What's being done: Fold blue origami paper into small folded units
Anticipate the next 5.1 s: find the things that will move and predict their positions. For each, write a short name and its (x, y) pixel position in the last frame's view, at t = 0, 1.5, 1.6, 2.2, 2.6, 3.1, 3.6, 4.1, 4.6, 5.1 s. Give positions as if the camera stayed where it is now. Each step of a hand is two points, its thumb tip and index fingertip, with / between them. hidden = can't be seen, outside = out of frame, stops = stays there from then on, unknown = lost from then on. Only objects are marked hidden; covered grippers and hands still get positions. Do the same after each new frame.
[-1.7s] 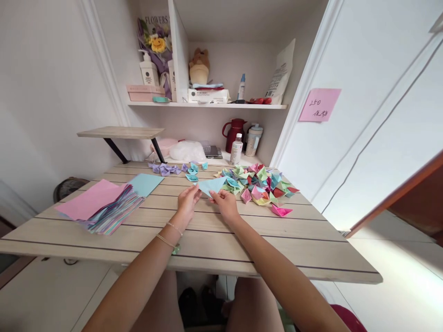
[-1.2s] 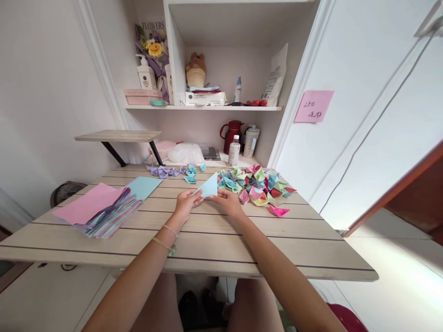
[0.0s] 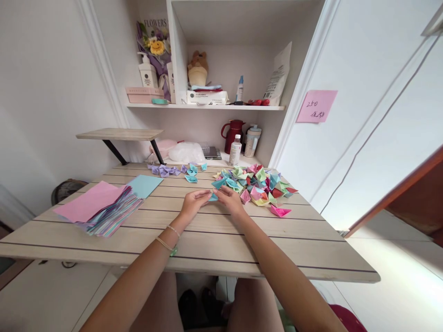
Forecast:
right hand: (215, 192)/(215, 187) (211, 202)/(207, 204) (210, 202)/(206, 199) (218, 195)/(217, 195) (219, 196)/(216, 197) (217, 197)/(212, 192) (220, 197)/(217, 191) (223, 197)/(216, 190) (221, 199)/(212, 189) (218, 195)/(217, 194)

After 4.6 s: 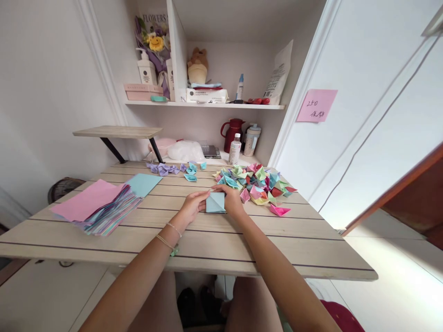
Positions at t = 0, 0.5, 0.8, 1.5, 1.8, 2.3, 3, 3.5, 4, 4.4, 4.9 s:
light blue folded origami paper: (216, 202) (210, 198) (214, 203) (207, 196) (206, 196) (204, 196) (207, 195) (213, 188) (209, 205) (205, 212) (209, 189)
left hand: (210, 194)/(210, 193) (205, 190)/(207, 189) (209, 194)/(209, 193) (208, 192)/(200, 187) (208, 193)/(200, 187) (208, 192)/(198, 186) (202, 187)/(203, 190) (210, 194)/(209, 198) (211, 198)/(209, 199) (211, 199)/(209, 201) (207, 193)/(200, 185)
right hand: (221, 198)/(212, 188) (218, 193)/(216, 193) (217, 198)/(212, 193) (214, 196)/(215, 190) (214, 198)/(216, 190) (211, 201)/(215, 192) (214, 201)/(218, 193) (219, 194)/(225, 188) (218, 210)/(222, 201) (214, 215)/(220, 205) (214, 201)/(220, 184)

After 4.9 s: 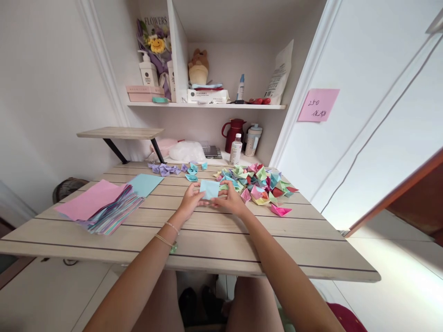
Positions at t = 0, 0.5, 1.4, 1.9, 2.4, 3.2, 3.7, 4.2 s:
light blue folded origami paper: (210, 189) (212, 197) (214, 194) (212, 198) (214, 193) (215, 197) (214, 193) (214, 192)
left hand: (207, 193)/(201, 185) (208, 194)/(210, 192) (210, 194)/(212, 191) (214, 200)/(211, 195) (208, 194)/(208, 192) (213, 198)/(212, 191) (208, 190)/(209, 188) (206, 190)/(202, 189)
right hand: (214, 201)/(220, 184) (218, 204)/(214, 193) (221, 194)/(218, 191) (216, 195)/(217, 196) (223, 196)/(222, 192) (221, 190)/(225, 195) stops

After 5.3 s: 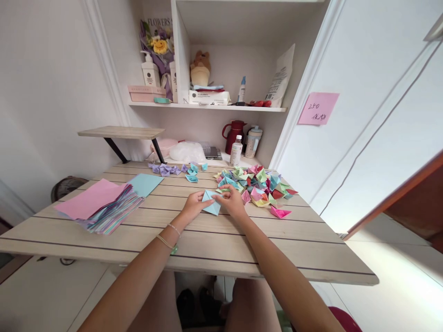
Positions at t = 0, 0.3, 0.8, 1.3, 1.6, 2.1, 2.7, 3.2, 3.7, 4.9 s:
light blue folded origami paper: (211, 202) (209, 200) (212, 197) (214, 195) (215, 192) (211, 194) (215, 187) (214, 192) (211, 195) (214, 198)
left hand: (215, 202)/(214, 196) (213, 201)/(211, 194) (210, 198)/(207, 193) (209, 197)/(207, 192) (208, 193)/(207, 190) (213, 202)/(210, 195) (207, 193)/(205, 191) (210, 195)/(207, 191) (215, 201)/(214, 201) (211, 201)/(213, 205)
right hand: (215, 197)/(220, 190) (216, 197)/(217, 193) (219, 193)/(218, 192) (223, 190)/(222, 189) (225, 188)/(224, 187) (213, 201)/(215, 185) (225, 190)/(224, 191) (221, 192)/(225, 195) (218, 196)/(223, 196) (217, 198)/(221, 202)

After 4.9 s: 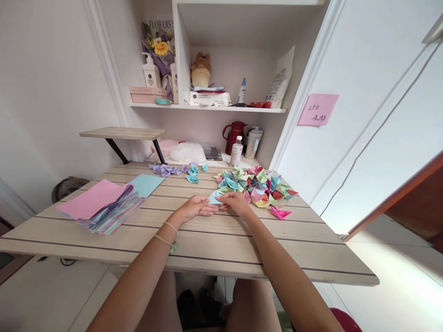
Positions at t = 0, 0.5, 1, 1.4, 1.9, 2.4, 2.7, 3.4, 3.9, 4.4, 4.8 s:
light blue folded origami paper: (215, 198) (212, 201) (209, 195) (211, 193) (211, 193) (214, 196) (215, 195) (206, 196) (212, 193) (214, 197) (214, 204)
left hand: (212, 201)/(214, 206) (218, 209)/(216, 207) (213, 201)/(213, 201) (208, 193)/(213, 196) (209, 197)/(215, 198) (213, 199)/(218, 201) (214, 200)/(218, 204) (207, 193)/(214, 194) (213, 196)/(215, 192) (212, 199)/(212, 194) (213, 201)/(212, 196)
right hand: (218, 198)/(222, 202) (215, 200)/(219, 205) (217, 198)/(219, 202) (220, 192)/(216, 192) (215, 199)/(216, 186) (219, 199)/(218, 185) (219, 199)/(216, 190) (214, 202)/(208, 192) (214, 198)/(211, 196) (215, 203)/(213, 200) (216, 196)/(216, 200)

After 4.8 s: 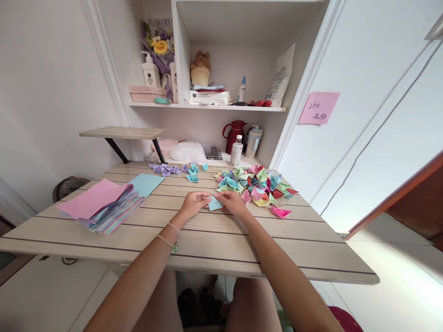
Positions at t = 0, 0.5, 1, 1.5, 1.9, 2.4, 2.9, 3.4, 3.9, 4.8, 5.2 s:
left hand: (213, 201)/(212, 196) (209, 194)/(201, 189) (211, 197)/(210, 194) (212, 197)/(210, 191) (211, 195)/(210, 192) (210, 196)/(208, 193) (211, 196)/(210, 193) (213, 197)/(209, 196) (213, 201)/(209, 200) (213, 201)/(208, 197) (215, 202)/(213, 200)
right hand: (216, 196)/(216, 200) (214, 201)/(210, 195) (219, 195)/(216, 192) (218, 194)/(217, 197) (217, 194)/(215, 194) (214, 196)/(213, 193) (215, 196)/(214, 194) (219, 191)/(219, 190) (217, 196)/(215, 193) (217, 201)/(217, 201) (216, 199)/(215, 194)

